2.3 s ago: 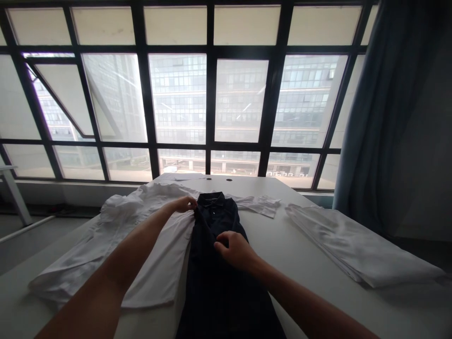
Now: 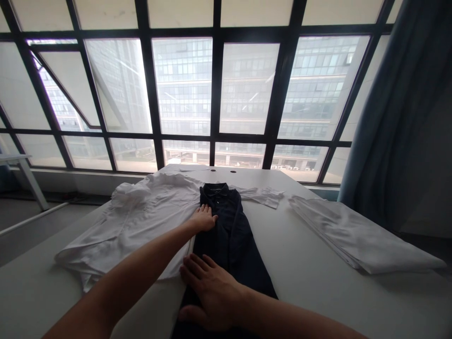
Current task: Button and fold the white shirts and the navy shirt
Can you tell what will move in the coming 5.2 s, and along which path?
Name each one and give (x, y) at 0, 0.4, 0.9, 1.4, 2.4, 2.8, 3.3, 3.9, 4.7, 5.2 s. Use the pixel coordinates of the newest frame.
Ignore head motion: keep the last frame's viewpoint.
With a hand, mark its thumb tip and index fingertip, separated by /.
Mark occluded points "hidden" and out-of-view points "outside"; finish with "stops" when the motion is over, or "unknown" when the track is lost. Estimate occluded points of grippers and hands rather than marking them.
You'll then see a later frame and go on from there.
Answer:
navy shirt: (225, 256) (225, 247) (225, 247) (224, 258) (225, 254) (222, 264) (223, 259) (225, 281) (229, 305) (223, 274)
left hand: (216, 216)/(210, 208) (213, 201)/(208, 196) (211, 197)/(208, 193) (225, 222)/(220, 222) (238, 202)/(236, 205) (224, 203)/(222, 205) (219, 209)/(216, 208) (201, 261)/(210, 243) (196, 295)/(212, 297) (205, 246)/(200, 250)
right hand: (177, 317)/(178, 267) (182, 306)/(178, 266) (180, 312)/(179, 264) (205, 302)/(211, 291) (236, 312)/(227, 294) (221, 305)/(227, 305) (209, 326)/(220, 318) (260, 253)/(248, 241) (256, 303)/(251, 306) (243, 250)/(246, 250)

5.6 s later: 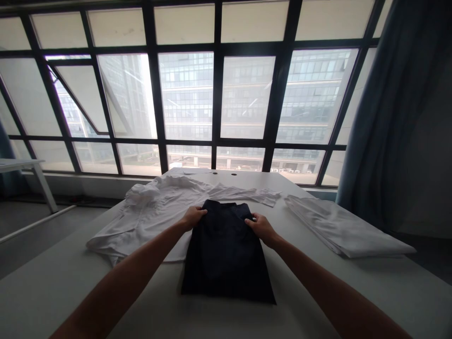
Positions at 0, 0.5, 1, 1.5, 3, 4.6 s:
navy shirt: (227, 250) (225, 249) (226, 250) (227, 250) (235, 247) (348, 229)
left hand: (209, 210)/(207, 214) (213, 227)/(213, 215) (215, 231)/(209, 218) (224, 235)/(222, 223) (205, 256)/(206, 239) (188, 234)/(186, 235)
right hand: (244, 219)/(243, 218) (235, 233)/(236, 219) (224, 239)/(228, 226) (232, 227)/(234, 218) (256, 233)/(257, 234) (270, 233)/(270, 227)

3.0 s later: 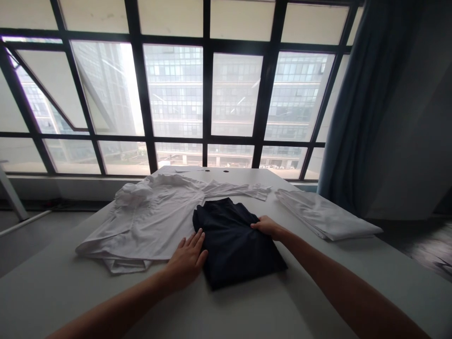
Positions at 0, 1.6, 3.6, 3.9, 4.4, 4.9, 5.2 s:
navy shirt: (234, 241) (333, 218) stops
white button-up shirt: (159, 217) (163, 214) (230, 231) (228, 240) (236, 250) (241, 257) (239, 257)
left hand: (206, 252)/(206, 235) (187, 231)/(185, 233) (210, 223)/(212, 220) (198, 223)/(197, 224) (191, 238)/(178, 252) (203, 283)/(205, 275) (176, 280)/(173, 305)
right hand: (252, 226)/(253, 227) (265, 225)/(264, 220) (272, 195)/(272, 193) (247, 231)/(249, 219) (259, 233)/(256, 221) (267, 256)/(262, 230) (264, 254)/(263, 237)

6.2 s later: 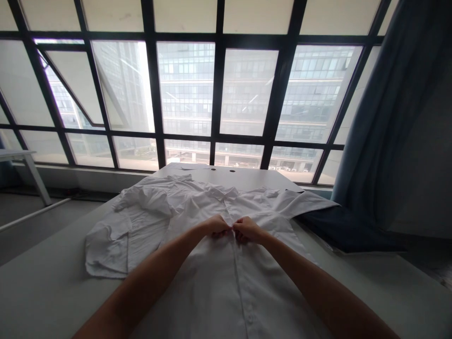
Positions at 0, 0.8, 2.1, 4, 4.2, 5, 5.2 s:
white button-up shirt: (233, 259) (232, 262) (234, 264) (234, 249) stops
left hand: (231, 229)/(226, 232) (233, 225)/(228, 232) (230, 224)/(230, 226) (226, 210)/(224, 211) unknown
right hand: (234, 229)/(234, 231) (231, 227)/(232, 229) (234, 227)/(235, 232) (228, 211)/(228, 211) (231, 207)/(231, 210) stops

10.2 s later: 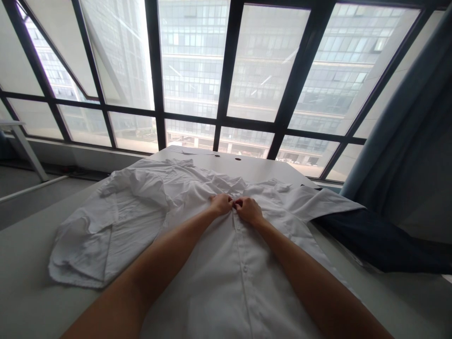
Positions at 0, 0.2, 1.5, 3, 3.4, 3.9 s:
white button-up shirt: (239, 255) (240, 256) (239, 255) (233, 237) (231, 234) (232, 230)
left hand: (234, 201)/(233, 205) (234, 202)/(234, 204) (233, 202)/(233, 204) (220, 181)/(216, 178) (221, 180)/(217, 179) (220, 177)/(214, 177)
right hand: (235, 204)/(234, 204) (235, 204)/(234, 205) (234, 203)/(235, 206) (245, 188)/(246, 185) (243, 186)/(241, 182) (250, 178)/(252, 181)

